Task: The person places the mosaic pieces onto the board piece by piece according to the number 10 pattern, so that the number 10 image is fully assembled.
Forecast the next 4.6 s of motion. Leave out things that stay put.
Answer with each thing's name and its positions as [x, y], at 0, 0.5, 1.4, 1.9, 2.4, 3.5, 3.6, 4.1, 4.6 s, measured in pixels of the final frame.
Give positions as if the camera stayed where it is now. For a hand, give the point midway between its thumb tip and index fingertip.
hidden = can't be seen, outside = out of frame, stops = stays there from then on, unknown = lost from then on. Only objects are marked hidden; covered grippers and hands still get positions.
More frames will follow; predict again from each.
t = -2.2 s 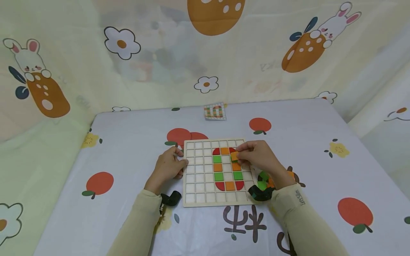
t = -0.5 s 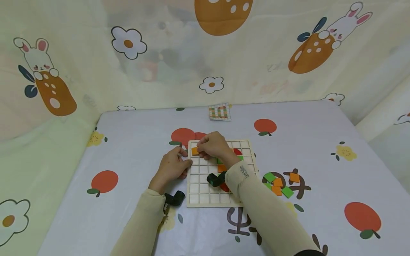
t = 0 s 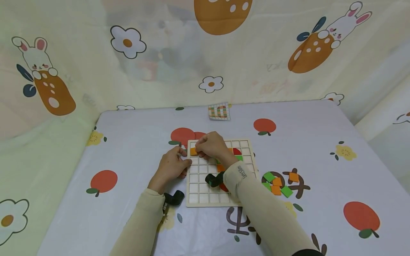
green square tile: [269, 176] [269, 176] [269, 176] [268, 176] [266, 174] [246, 160] [242, 160] [230, 155] [219, 155]
right hand: [202, 147] [203, 147] [266, 163] [274, 175] [271, 171] [253, 156] [250, 154] [238, 151] [227, 150]

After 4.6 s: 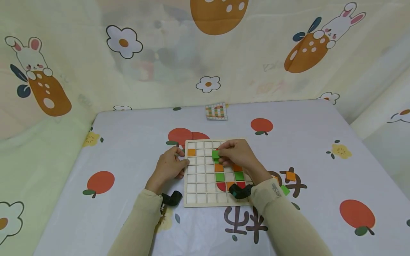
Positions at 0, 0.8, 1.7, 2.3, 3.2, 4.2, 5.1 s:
green square tile: [216, 154] [201, 151] stops
orange square tile: [291, 176] [291, 176] [291, 176] [291, 175] [291, 175] [276, 169] [225, 160]
right hand: [224, 150] [208, 147] [213, 145] [264, 160] [294, 174] [282, 164] [233, 155]

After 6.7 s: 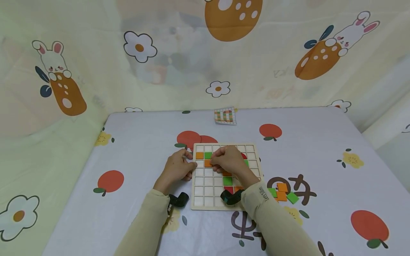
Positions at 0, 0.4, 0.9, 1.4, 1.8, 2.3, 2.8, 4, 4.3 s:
green square tile: [293, 198] [293, 198] [293, 198] [293, 198] [292, 195] [292, 197] [280, 189] [224, 172] [216, 171]
right hand: [216, 159] [225, 158] [273, 169] [299, 188] [296, 195] [295, 195] [285, 185] [233, 167] [224, 166]

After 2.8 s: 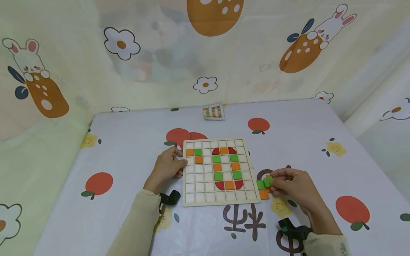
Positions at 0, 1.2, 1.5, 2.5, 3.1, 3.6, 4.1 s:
green square tile: [268, 181] [214, 168] [206, 167] [199, 168] stops
right hand: [274, 177] [223, 162] [214, 162] [207, 164] [224, 160] [274, 175] [275, 177]

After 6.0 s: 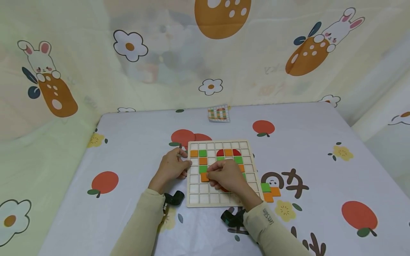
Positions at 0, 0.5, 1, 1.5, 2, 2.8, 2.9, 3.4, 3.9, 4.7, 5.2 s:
green square tile: [266, 188] [266, 188] [266, 188] [266, 188] [266, 188] [266, 186] [266, 186] [246, 177] [235, 180] [210, 185] [205, 186]
right hand: [213, 172] [212, 173] [212, 173] [247, 172] [273, 183] [271, 181] [271, 181] [253, 173] [243, 174] [219, 181] [214, 181]

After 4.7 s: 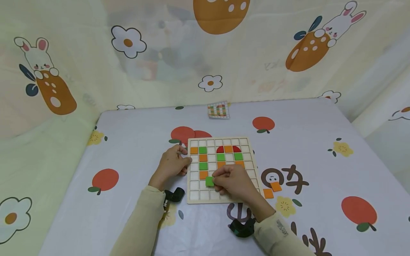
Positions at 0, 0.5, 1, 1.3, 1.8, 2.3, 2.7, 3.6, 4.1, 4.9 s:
orange square tile: [276, 187] [276, 187] [276, 187] [276, 187] [276, 187] [276, 187] [275, 186] [270, 183] [242, 182] [217, 183]
right hand: [219, 178] [214, 178] [213, 179] [214, 179] [233, 175] [278, 180] [281, 183] [275, 178] [250, 177] [225, 177]

